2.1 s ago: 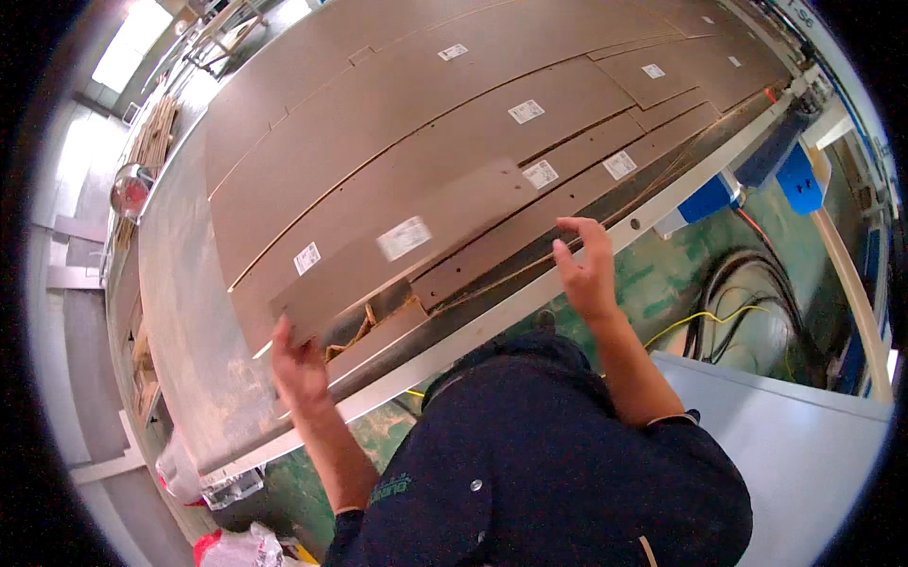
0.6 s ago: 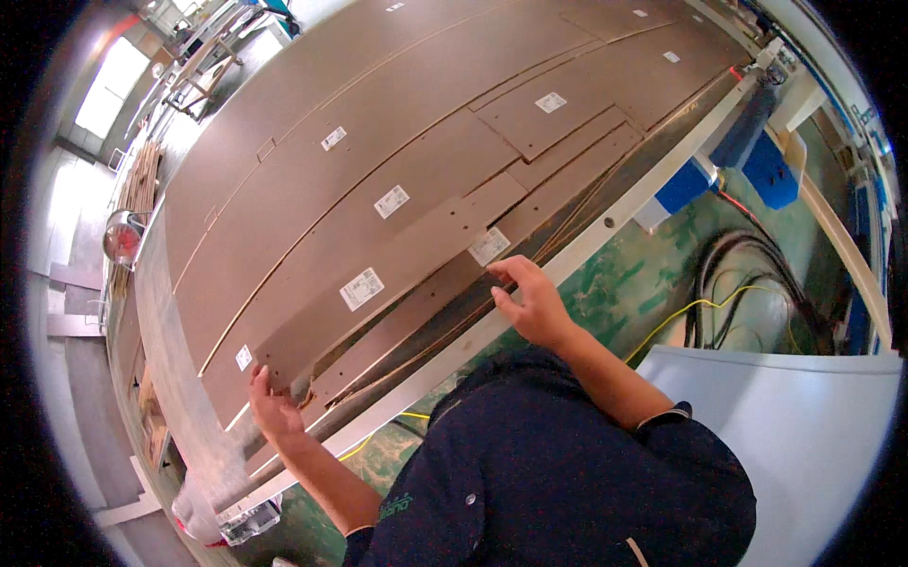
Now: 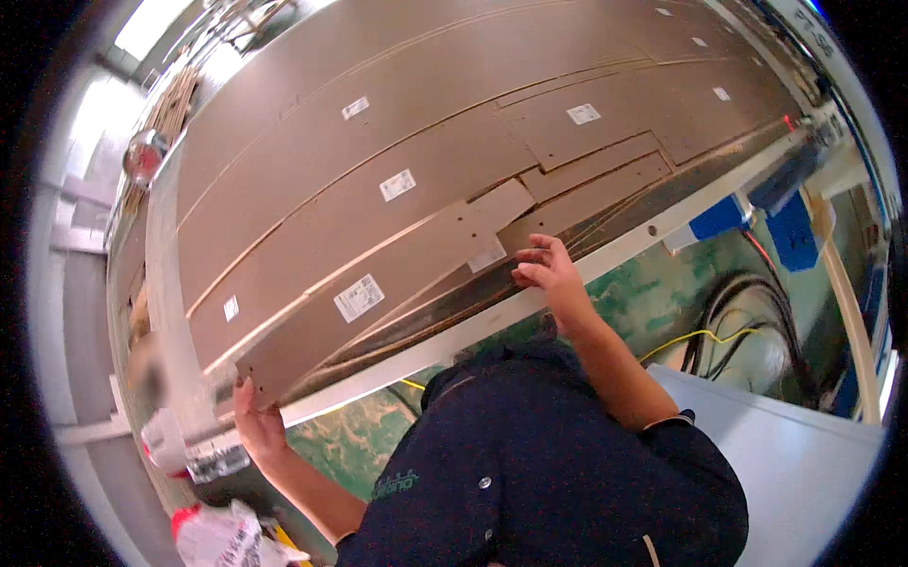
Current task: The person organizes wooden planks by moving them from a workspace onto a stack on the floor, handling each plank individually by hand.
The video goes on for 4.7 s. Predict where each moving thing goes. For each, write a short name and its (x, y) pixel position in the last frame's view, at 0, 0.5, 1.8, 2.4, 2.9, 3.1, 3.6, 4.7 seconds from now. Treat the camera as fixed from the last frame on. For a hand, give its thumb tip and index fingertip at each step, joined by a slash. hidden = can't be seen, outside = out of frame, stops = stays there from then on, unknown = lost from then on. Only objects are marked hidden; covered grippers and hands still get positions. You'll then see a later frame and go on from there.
short brown plank with drilled ends: (359, 298) (366, 321) (420, 330) (377, 369) (382, 366) (387, 358) (405, 353) (446, 446)
medium notched brown plank: (499, 206) (476, 195) (453, 171) (346, 209) (345, 197) (355, 183) (370, 183) (344, 428)
long narrow brown plank: (494, 252) (494, 252) (494, 252) (482, 247) (484, 230) (513, 217) (573, 222) (509, 229)
left hand: (244, 384)/(243, 366) (238, 450)/(226, 418) (441, 372)/(386, 335) (412, 380)/(354, 374) (416, 378)/(363, 367) (422, 373)/(364, 358) (440, 369)/(381, 354) (482, 440)/(444, 465)
right hand: (525, 264)/(528, 242) (454, 254)/(434, 259) (427, 304)/(424, 296) (515, 250)/(495, 236) (519, 233)/(499, 217) (544, 221)/(517, 201) (608, 227)/(589, 203) (543, 237)/(524, 212)

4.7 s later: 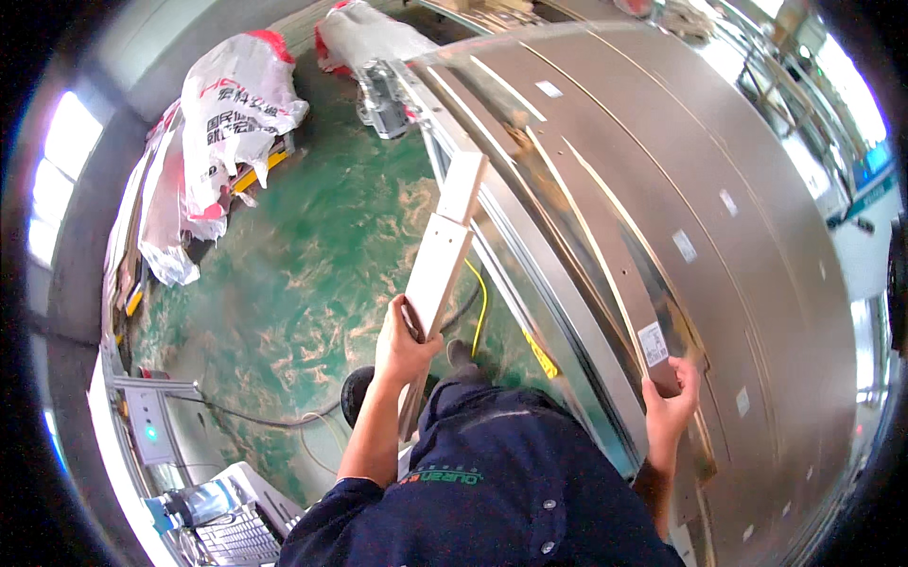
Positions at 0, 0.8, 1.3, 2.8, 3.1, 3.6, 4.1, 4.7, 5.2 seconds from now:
short brown plank with drilled ends: (427, 301) (314, 270) (298, 243) (353, 82) (397, 61) (442, 37) (442, 33) (435, 22) (427, 11)
medium notched brown plank: (460, 193) (311, 200) (297, 201) (373, 66) (421, 49) (469, 32) (458, 27) (446, 19) (437, 15)
long narrow brown plank: (654, 350) (453, 87) (375, 39) (442, 8) (471, 13) (514, 12) outside outside outside
left hand: (437, 338)/(404, 299) (326, 286)/(302, 276) (307, 253)/(291, 255) (350, 85)/(342, 87) (395, 63)/(390, 62) (438, 39)/(434, 37) (444, 34)/(435, 34) (436, 21)/(427, 23) (430, 8)/(419, 10)
right hand: (647, 382)/(670, 362) (465, 105)/(468, 86) (384, 45)/(383, 33) (441, 14)/(445, 7) (469, 17)/(475, 14) (511, 16)/(515, 14) outside outside outside

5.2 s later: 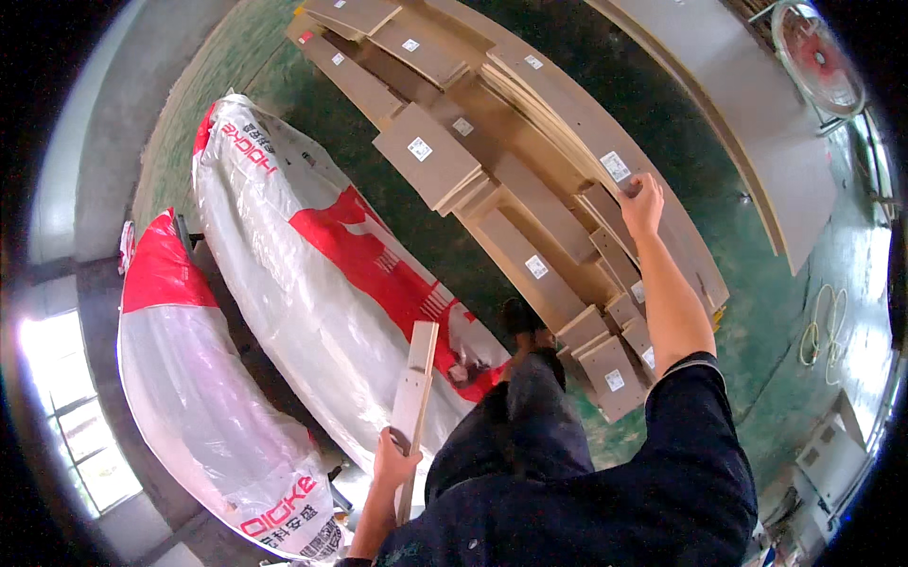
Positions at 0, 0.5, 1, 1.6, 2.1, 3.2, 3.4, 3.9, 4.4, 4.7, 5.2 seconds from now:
short brown plank with drilled ends: (407, 422) (399, 425) (411, 423) (421, 397) (422, 389) (429, 398) (429, 398) (442, 381) (500, 362) (512, 343) (457, 339)
medium notched brown plank: (423, 349) (409, 353) (429, 352) (441, 327) (447, 318) (449, 325) (449, 326) (472, 309) (569, 325) (586, 335) (640, 270)
long narrow brown plank: (539, 200) (561, 207) (554, 221) (565, 229) (614, 180) (620, 173) (618, 167) (617, 158) stops
left hand: (418, 454)/(388, 430) (412, 459)/(380, 435) (424, 455)/(390, 427) (431, 434)/(401, 404) (433, 427)/(402, 395) (441, 435)/(409, 404) (442, 433)/(410, 404) (448, 415)/(422, 379) (486, 392)/(483, 346) (492, 371)/(488, 321) (469, 375)/(437, 328)
right hand: (626, 193)/(635, 186) (580, 223)/(588, 205) (573, 243)/(580, 224) (588, 257)/(599, 237) (633, 219)/(647, 199) (647, 210)/(651, 190) (643, 207)/(648, 187) (632, 209)/(645, 189) (579, 309)/(569, 311) (633, 326)/(626, 325) (694, 331)/(689, 322)

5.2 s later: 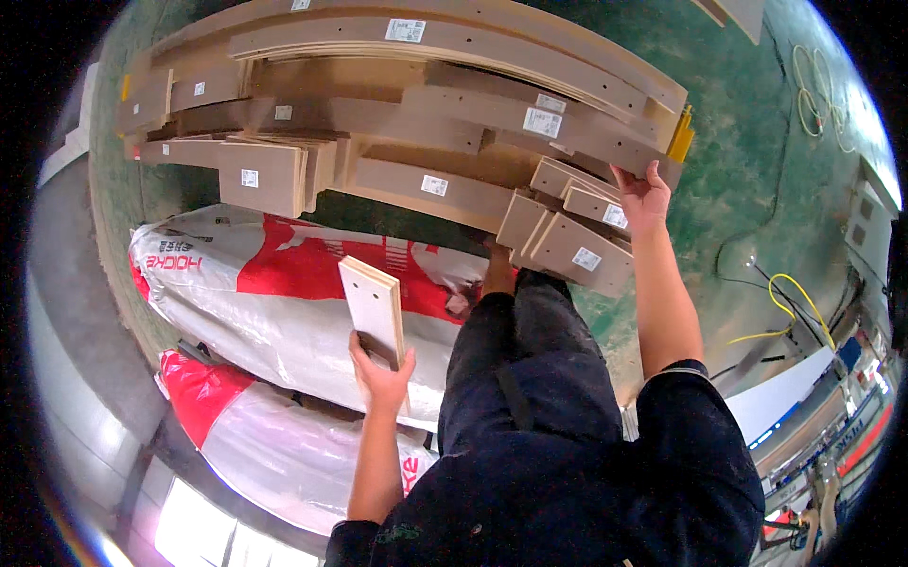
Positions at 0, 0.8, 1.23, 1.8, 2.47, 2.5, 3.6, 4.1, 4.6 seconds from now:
short brown plank with drilled ends: (377, 329) (381, 338) (409, 247) (435, 268) (393, 258) (391, 263) (271, 350) (244, 325) (255, 222)
medium notched brown plank: (542, 125) (548, 106) stops
left hand: (409, 353)/(353, 331) (419, 362)/(365, 336) (440, 264)/(384, 247) (418, 238)/(426, 234) (356, 217)/(378, 216) (349, 223)/(371, 218) (267, 349)/(270, 339) (245, 327)/(247, 314) (248, 219)/(255, 210)
right hand: (655, 162)/(645, 151) (664, 172)/(667, 175) (477, 296)/(480, 275) (468, 328)/(466, 291) (471, 347)/(466, 288) (474, 348)/(462, 295) (351, 378)/(319, 329) (307, 342)/(285, 291) (321, 308)/(339, 258)

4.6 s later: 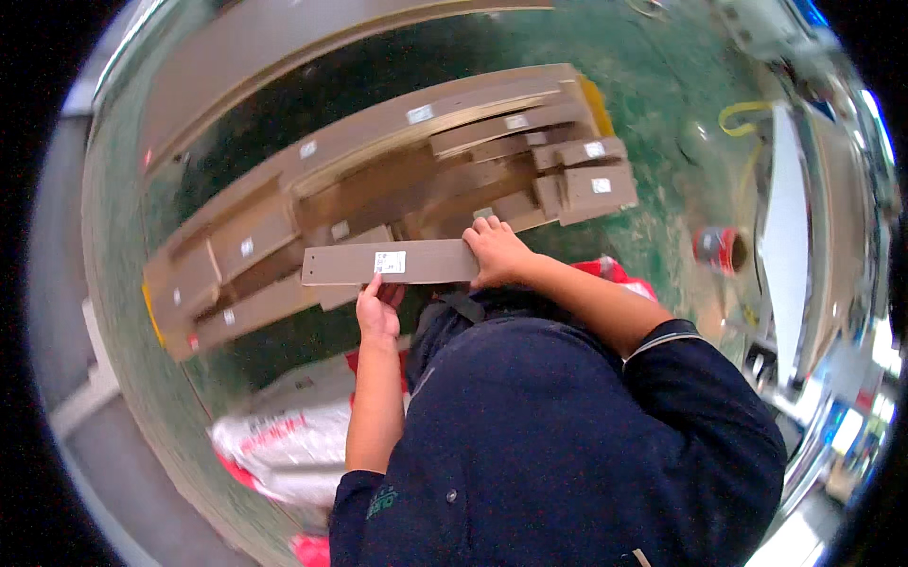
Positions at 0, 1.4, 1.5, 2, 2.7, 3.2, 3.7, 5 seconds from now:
short brown plank with drilled ends: (392, 262) (569, 166) (561, 154) (553, 149) (542, 139) (542, 141) (534, 135) (532, 150)
left hand: (377, 274)/(379, 268) (406, 318)/(406, 318) (410, 309)/(410, 310) (417, 348)/(416, 350) (424, 364)/(423, 368) (431, 333)/(428, 338) (470, 265)/(467, 268) (480, 173)/(465, 180)
right hand: (478, 285)/(473, 242) (622, 206)/(627, 171) (617, 189)/(618, 151) (609, 171)/(603, 139) (600, 139)/(583, 115) (594, 127)/(583, 114) (584, 119)/(569, 104) (586, 133)/(573, 118)

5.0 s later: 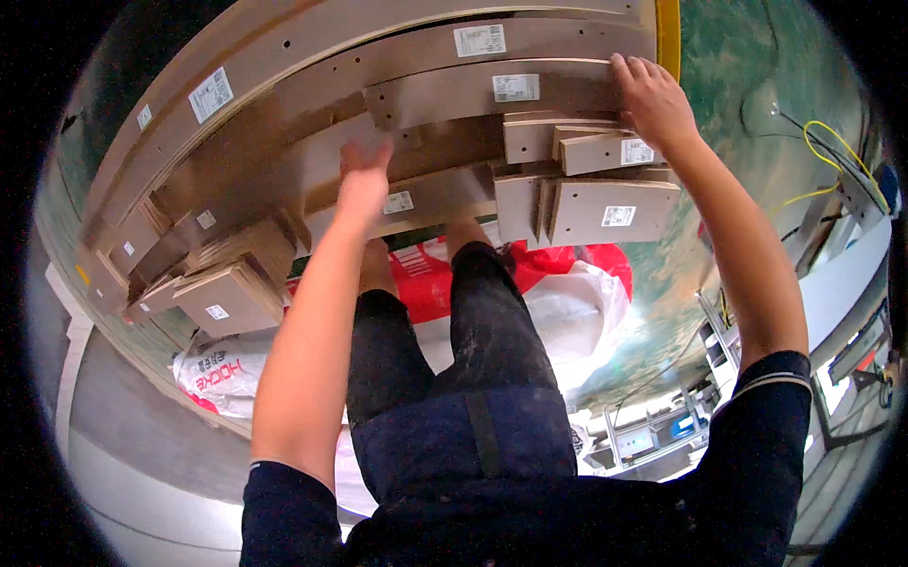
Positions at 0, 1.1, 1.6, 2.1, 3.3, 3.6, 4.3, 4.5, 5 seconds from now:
left hand: (386, 144)/(367, 143) (391, 111)/(375, 118) (442, 149)/(431, 153) (516, 172)/(506, 186) (444, 227)/(434, 219) (349, 305)/(347, 305) (325, 308)/(322, 292) (287, 317)/(284, 303) (304, 333)/(301, 324)
right hand: (634, 91)/(619, 55) (620, 104)/(633, 88) (666, 247)/(655, 248) (658, 232)/(628, 217) (625, 255)/(608, 247) (533, 304)/(529, 303) (523, 359)/(519, 350) (519, 346)/(511, 343) (528, 305)/(537, 285)

